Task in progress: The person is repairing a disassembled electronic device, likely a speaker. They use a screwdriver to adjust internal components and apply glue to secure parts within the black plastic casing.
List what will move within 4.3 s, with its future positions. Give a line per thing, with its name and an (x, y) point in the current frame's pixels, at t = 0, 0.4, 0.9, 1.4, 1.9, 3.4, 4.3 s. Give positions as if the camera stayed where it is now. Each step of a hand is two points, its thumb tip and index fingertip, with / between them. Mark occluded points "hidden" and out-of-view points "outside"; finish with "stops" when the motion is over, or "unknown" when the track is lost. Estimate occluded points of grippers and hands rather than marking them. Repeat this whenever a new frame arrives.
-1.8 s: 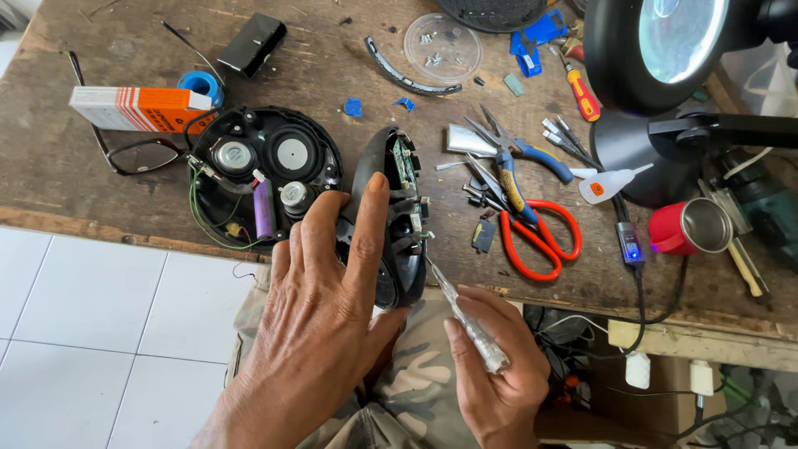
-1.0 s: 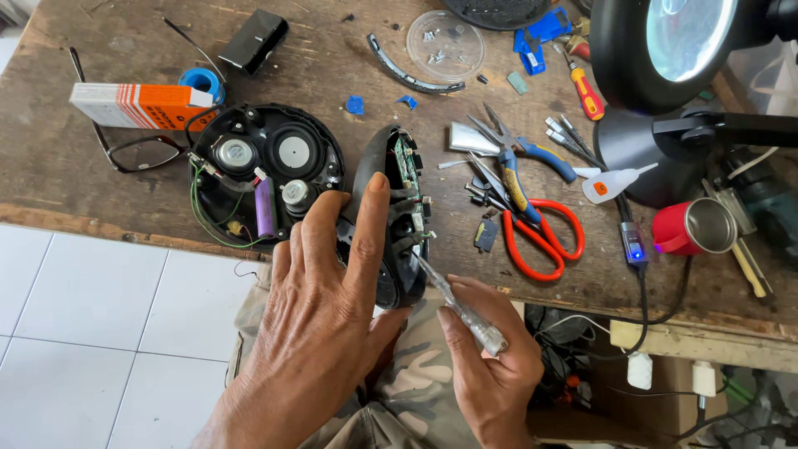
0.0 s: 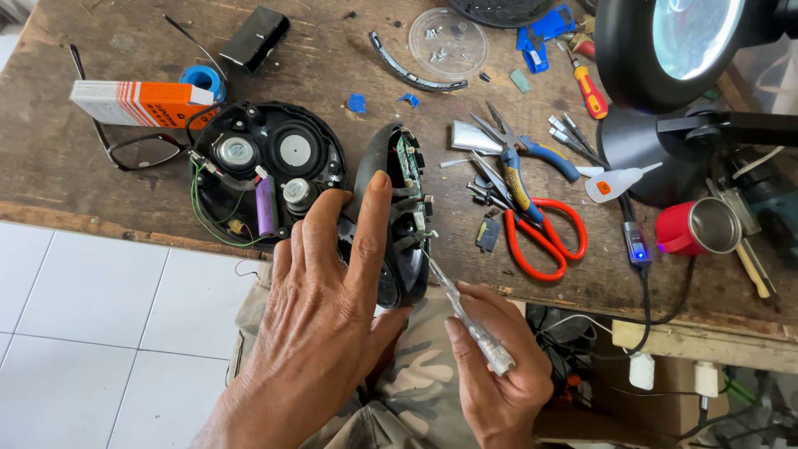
clear-handled screwdriver: (471, 323) (475, 323) (463, 313) (465, 311) (451, 315) (452, 324) (449, 326)
right hand: (452, 322)/(461, 301) (457, 324)/(468, 302) (445, 312)/(450, 293) (448, 311)/(454, 290) (433, 313)/(436, 290) (439, 321)/(442, 301) (433, 326)/(437, 304)

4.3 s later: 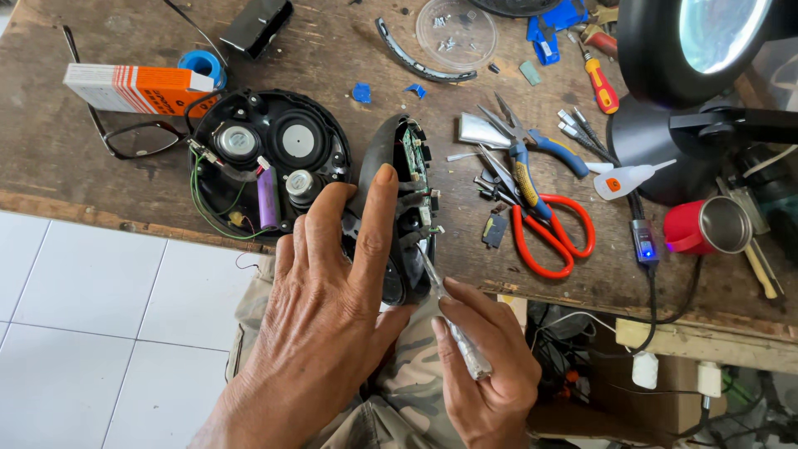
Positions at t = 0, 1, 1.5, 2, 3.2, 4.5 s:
left hand: (403, 309)/(385, 178) (406, 303)/(386, 175) (404, 307)/(387, 177) (410, 303)/(393, 176) (404, 301)/(404, 181) (401, 303)/(399, 177)
right hand: (439, 324)/(443, 302) (439, 317)/(438, 297) (445, 326)/(449, 305) (448, 306)/(420, 250) (463, 292)/(425, 247) (463, 289)/(422, 242)

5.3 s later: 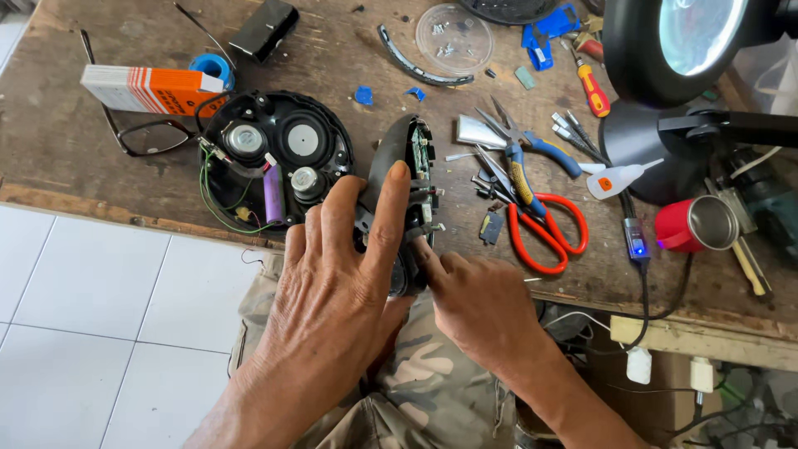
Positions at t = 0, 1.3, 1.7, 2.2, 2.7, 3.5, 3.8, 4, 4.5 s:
black speaker casing with green circuit board: (401, 203) (394, 201) (411, 193) (415, 191) (409, 188) stops
clear-handled screwdriver: hidden (458, 312) (507, 300) (508, 296) (508, 291) (497, 288) (516, 288) (518, 292) (494, 298)
black speaker half with drivers and purple battery: (276, 163) (276, 163) (271, 168) (266, 165) (259, 162) stops
left hand: (396, 300)/(397, 170) (401, 301)/(371, 172) (412, 280)/(351, 162) (421, 276)/(350, 164) (410, 251)/(428, 200) (410, 269)/(443, 227) (412, 266)/(426, 222) (416, 267)/(418, 217) (429, 287)/(430, 239)
right hand: (448, 284)/(417, 240) (431, 295)/(433, 249) (482, 269)/(469, 251) (480, 266)/(463, 245) (465, 272)/(452, 255) (449, 276)/(436, 258) (504, 249)/(477, 230) (473, 275)/(472, 267) (447, 288)/(448, 290)

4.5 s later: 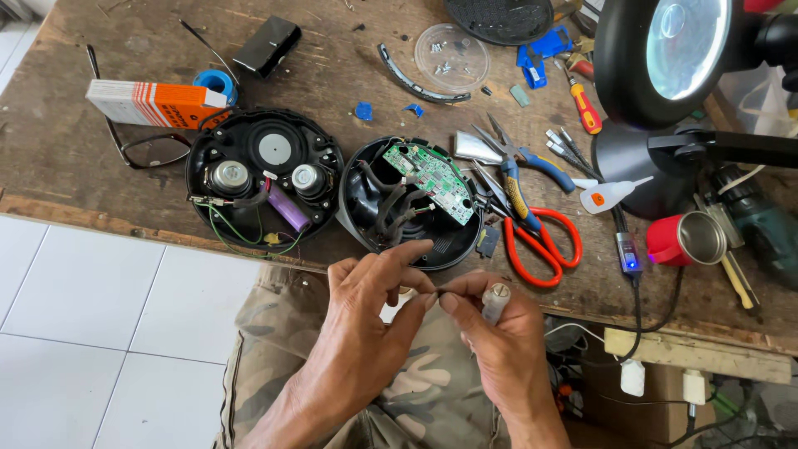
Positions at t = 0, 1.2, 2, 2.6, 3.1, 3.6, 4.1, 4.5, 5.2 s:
black speaker casing with green circuit board: (410, 202) (426, 188) (406, 148) (407, 143) (390, 146) (396, 141) (532, 45) (533, 51) (544, 57)
clear-handled screwdriver: (493, 308) (526, 244) (473, 237) (479, 216) (451, 212) (478, 208) stops
left hand: (429, 298)/(430, 251) (422, 239)/(364, 195) (423, 209)/(365, 98) (414, 186)/(365, 84) (402, 197)/(356, 85) (405, 184)/(347, 92) (523, 101)/(492, 1) (524, 104)/(497, 11) (527, 115)/(507, 15)
right hand: (446, 298)/(447, 301) (491, 229)/(489, 229) (439, 227)/(445, 231) (459, 212)/(452, 220) (438, 213)/(452, 233) (451, 209)/(442, 209) (455, 209)/(449, 204) stops

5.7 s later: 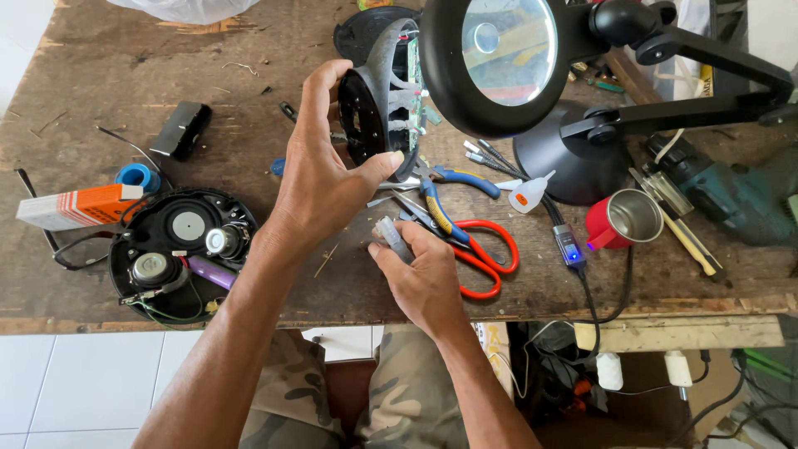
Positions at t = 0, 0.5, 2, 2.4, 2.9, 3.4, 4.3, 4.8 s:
black speaker casing with green circuit board: (383, 102) (376, 101) (357, 106) (358, 106) (362, 106) (356, 110) (356, 109) (263, 156)
clear-handled screwdriver: (395, 241) (394, 241) (438, 170) (439, 170) (442, 126) (413, 119) (423, 121) (419, 221)
left hand: (392, 156)/(351, 67) (392, 152)/(344, 78) (357, 141)/(305, 79) (363, 142)/(309, 80) (369, 147)/(311, 77) (365, 145)/(312, 80) (368, 149)/(306, 86) (288, 212)/(202, 131)
right hand: (374, 245)/(371, 239) (374, 245)/(370, 237) (443, 178)/(439, 160) (445, 178)/(441, 160) (425, 140)/(422, 124) (403, 136)/(409, 134) (409, 138)/(409, 128) (415, 236)/(415, 211)

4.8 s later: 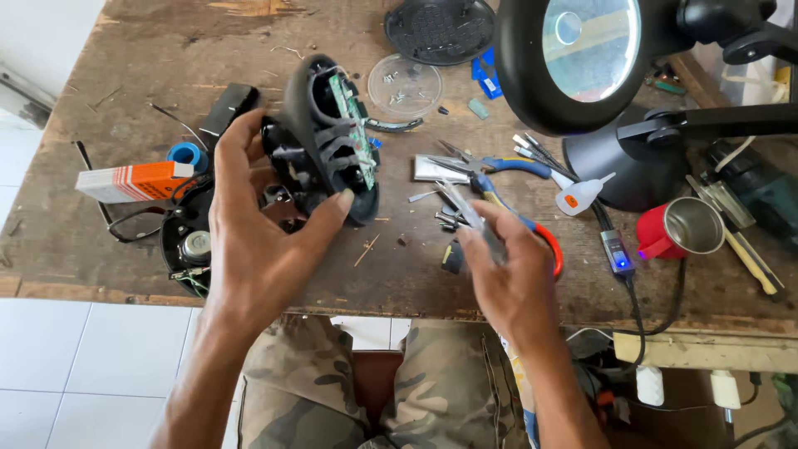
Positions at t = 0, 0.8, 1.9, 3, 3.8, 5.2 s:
black speaker casing with green circuit board: (324, 141) (314, 192) (316, 194) stops
clear-handled screwdriver: (471, 217) (424, 231) (456, 249) hidden (428, 268) (394, 274)
left hand: (344, 199)/(266, 113) (339, 257)/(261, 182) (341, 259)/(269, 171) (338, 262)/(270, 176) (347, 262)/(275, 173) (346, 263)/(274, 176)
right hand: (463, 232)/(462, 206) (429, 247)/(436, 226) (368, 228)/(367, 235) (375, 232)/(367, 228) (433, 286)/(434, 271) (385, 275)/(388, 261)

